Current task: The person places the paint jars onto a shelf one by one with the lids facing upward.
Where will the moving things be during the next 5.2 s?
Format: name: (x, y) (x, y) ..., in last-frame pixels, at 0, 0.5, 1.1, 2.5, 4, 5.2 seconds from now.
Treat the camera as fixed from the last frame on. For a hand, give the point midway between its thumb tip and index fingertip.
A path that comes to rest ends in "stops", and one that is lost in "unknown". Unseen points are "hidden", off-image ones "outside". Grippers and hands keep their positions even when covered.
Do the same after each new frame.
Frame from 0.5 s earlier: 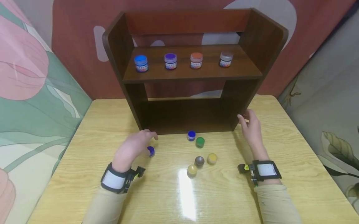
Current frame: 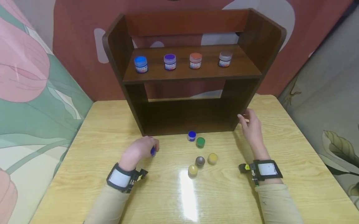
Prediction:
dark blue paint jar: (153, 151) (156, 147) (160, 140) (163, 145) (167, 139) (169, 128)
left hand: (154, 154) (161, 151) (165, 142) (166, 145) (170, 141) (173, 127)

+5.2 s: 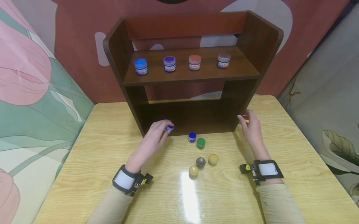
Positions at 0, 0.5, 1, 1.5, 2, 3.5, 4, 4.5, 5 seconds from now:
dark blue paint jar: (169, 129) (169, 126) (171, 126) (178, 121) (192, 112) (216, 86) (229, 78) (234, 74) (243, 70)
left hand: (173, 128) (173, 126) (174, 126) (182, 122) (196, 113) (220, 86) (233, 78) (238, 73) (247, 70)

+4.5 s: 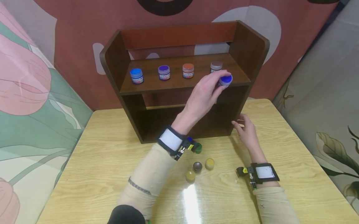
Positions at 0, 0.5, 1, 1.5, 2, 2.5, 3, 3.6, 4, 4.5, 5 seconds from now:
dark blue paint jar: (225, 81) (234, 77) (239, 73) (242, 71) (243, 69) (242, 68) stops
left hand: (229, 80) (238, 77) (242, 73) (245, 71) (246, 70) (245, 68) (245, 67) (245, 67) (245, 67) (245, 67) (241, 75)

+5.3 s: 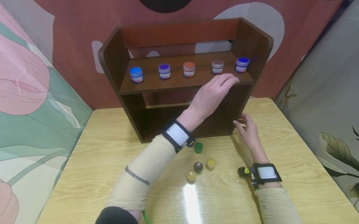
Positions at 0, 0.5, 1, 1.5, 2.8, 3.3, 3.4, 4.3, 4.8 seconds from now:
dark blue paint jar: (191, 144) (191, 144) (191, 144) (191, 144) (183, 143) (183, 143) (183, 143) (181, 141) (176, 135)
left hand: (236, 83) (224, 104) (201, 126) (191, 139) (188, 144) (186, 145) (186, 145) (186, 141) (180, 135)

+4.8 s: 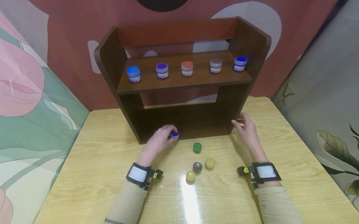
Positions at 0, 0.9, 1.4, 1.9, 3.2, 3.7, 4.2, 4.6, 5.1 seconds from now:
dark blue paint jar: (174, 135) (160, 127) (154, 125) (156, 126) hidden hidden hidden hidden hidden
left hand: (178, 135) (163, 127) (157, 123) (159, 123) (151, 122) stops

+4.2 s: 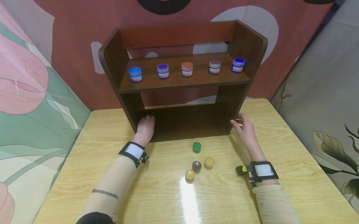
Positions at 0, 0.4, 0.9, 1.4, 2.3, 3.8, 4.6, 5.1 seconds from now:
yellow paint jar: (190, 175) (190, 175) (190, 175) (190, 175) (190, 175) (181, 154) (181, 152) (179, 151)
left hand: (151, 123) (151, 123) (153, 121) (172, 122) (192, 176) (186, 156) (186, 153) (184, 153)

